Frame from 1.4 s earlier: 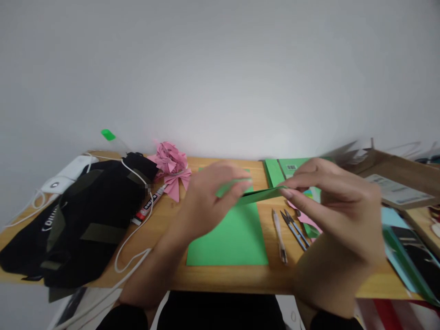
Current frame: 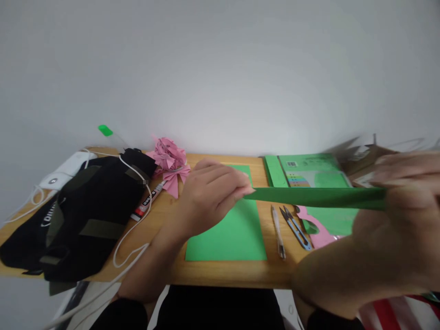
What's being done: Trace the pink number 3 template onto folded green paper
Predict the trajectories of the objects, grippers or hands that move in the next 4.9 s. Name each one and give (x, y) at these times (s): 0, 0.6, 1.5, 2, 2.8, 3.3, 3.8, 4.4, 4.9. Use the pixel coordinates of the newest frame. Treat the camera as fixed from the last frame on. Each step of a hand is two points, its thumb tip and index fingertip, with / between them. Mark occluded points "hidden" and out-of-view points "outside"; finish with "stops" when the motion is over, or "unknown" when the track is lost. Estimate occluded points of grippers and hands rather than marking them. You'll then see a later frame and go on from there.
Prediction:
folded green paper: (316, 197) (283, 190) (250, 182) (249, 183) (233, 187) (235, 216) (238, 224) stops
left hand: (251, 185)/(247, 193) (232, 168)/(232, 168) (269, 195)/(268, 195) (263, 190)/(260, 195) (223, 144)/(259, 178) (233, 196)/(249, 205) (224, 243)/(217, 224) (226, 245)/(229, 241) (227, 247)/(230, 244)

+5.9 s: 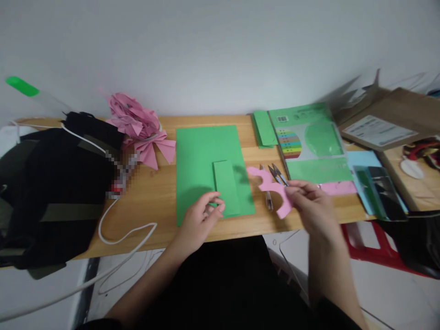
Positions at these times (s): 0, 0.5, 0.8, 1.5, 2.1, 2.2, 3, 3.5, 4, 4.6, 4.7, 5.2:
pink number 3 template: (271, 185) (245, 213) (247, 212) (246, 210) (240, 212) (236, 210) (215, 173) (214, 172) (214, 173) (215, 175) stops
left hand: (223, 204)/(222, 197) (219, 194)/(219, 190) (223, 197)/(219, 189) (224, 199)/(224, 195) (225, 199)/(232, 199) (222, 197)/(230, 197) (216, 186)/(215, 172) (216, 187)/(219, 172) (212, 184)/(218, 171) stops
right hand: (283, 188)/(287, 184) (327, 188)/(323, 187) (350, 189)/(335, 183) (350, 186)/(333, 179) (253, 211)/(253, 201) (247, 214)/(246, 208) (228, 185)/(230, 185) stops

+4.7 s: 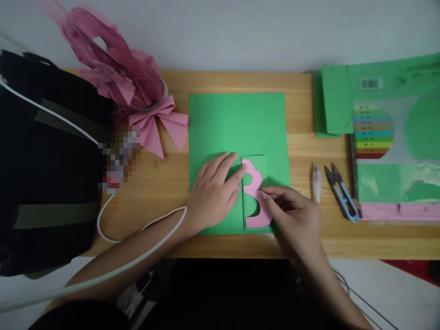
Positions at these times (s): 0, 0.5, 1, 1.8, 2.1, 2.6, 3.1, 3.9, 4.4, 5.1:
left hand: (236, 185)/(246, 167) (235, 184)/(246, 167) (242, 186)/(246, 167) (243, 185)/(246, 168) (242, 185)/(246, 167) (241, 186)/(245, 167) (242, 187)/(245, 167) (250, 189)/(251, 178) (247, 190)/(251, 183) (246, 188)/(250, 181)
right hand: (260, 194)/(259, 191) (260, 196)/(259, 192) (260, 195)/(259, 193) (259, 196)/(251, 188) (260, 195)/(251, 188) (247, 215)/(250, 189) (245, 218)/(252, 191) (244, 216)/(250, 191) (252, 213)/(255, 188) (324, 173)/(313, 156)

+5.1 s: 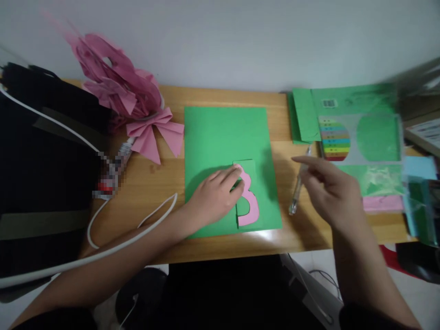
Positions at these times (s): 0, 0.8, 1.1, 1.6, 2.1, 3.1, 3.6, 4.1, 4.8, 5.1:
clear pen: (300, 181) (278, 157) (278, 157) (277, 157) (278, 155) (280, 159) (284, 161) stops
right hand: (301, 171)/(291, 159) (247, 154)/(241, 161) (247, 154)/(241, 161) (246, 154)/(240, 161) (246, 154)/(242, 160) (250, 155)/(244, 162) (252, 155)/(248, 163) stops

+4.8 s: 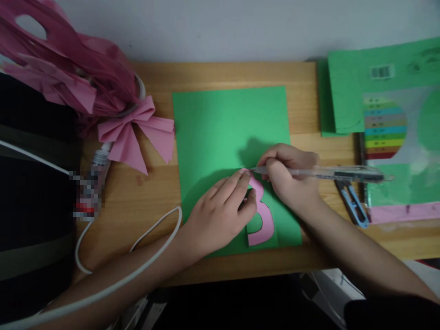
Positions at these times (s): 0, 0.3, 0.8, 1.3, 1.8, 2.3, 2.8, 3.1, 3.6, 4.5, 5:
clear pen: (319, 173) (320, 173) (322, 173) (325, 172) (327, 171) (329, 167) (331, 165) (390, 152) (341, 182) (327, 183) (330, 185)
left hand: (250, 199)/(252, 192) (248, 199)/(252, 193) (248, 201)/(252, 194) (249, 200)/(251, 193) (249, 201)/(252, 193) (248, 200)/(253, 193) (247, 200)/(252, 194) (247, 203)/(252, 193) (248, 202)/(259, 185) (246, 203)/(259, 185) (243, 203)/(259, 189)
right hand: (267, 161)/(261, 172) (269, 162)/(264, 173) (270, 162)/(265, 173) (273, 162)/(269, 175) (274, 163)/(270, 177) (273, 163)/(273, 179) (274, 162)/(276, 178) (359, 98)/(301, 147) (295, 160)/(282, 175) (279, 171)/(273, 181) (281, 172)/(275, 184)

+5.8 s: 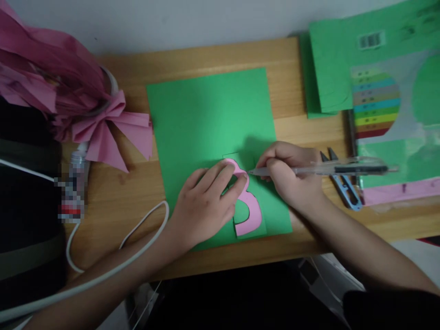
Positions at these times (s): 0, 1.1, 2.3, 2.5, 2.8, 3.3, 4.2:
clear pen: (320, 170) (325, 170) (324, 173) (325, 175) (326, 174) (326, 176) (322, 182)
left hand: (230, 194)/(244, 179) (231, 193)/(246, 183) (230, 193)/(246, 184) (230, 193)/(246, 184) (232, 193)/(243, 188) stops
right hand: (269, 161)/(262, 175) (269, 163)/(266, 178) (268, 168)/(270, 183) (269, 170)/(268, 185) (268, 169)/(267, 184) (267, 171)/(266, 188) (262, 178)/(263, 193)

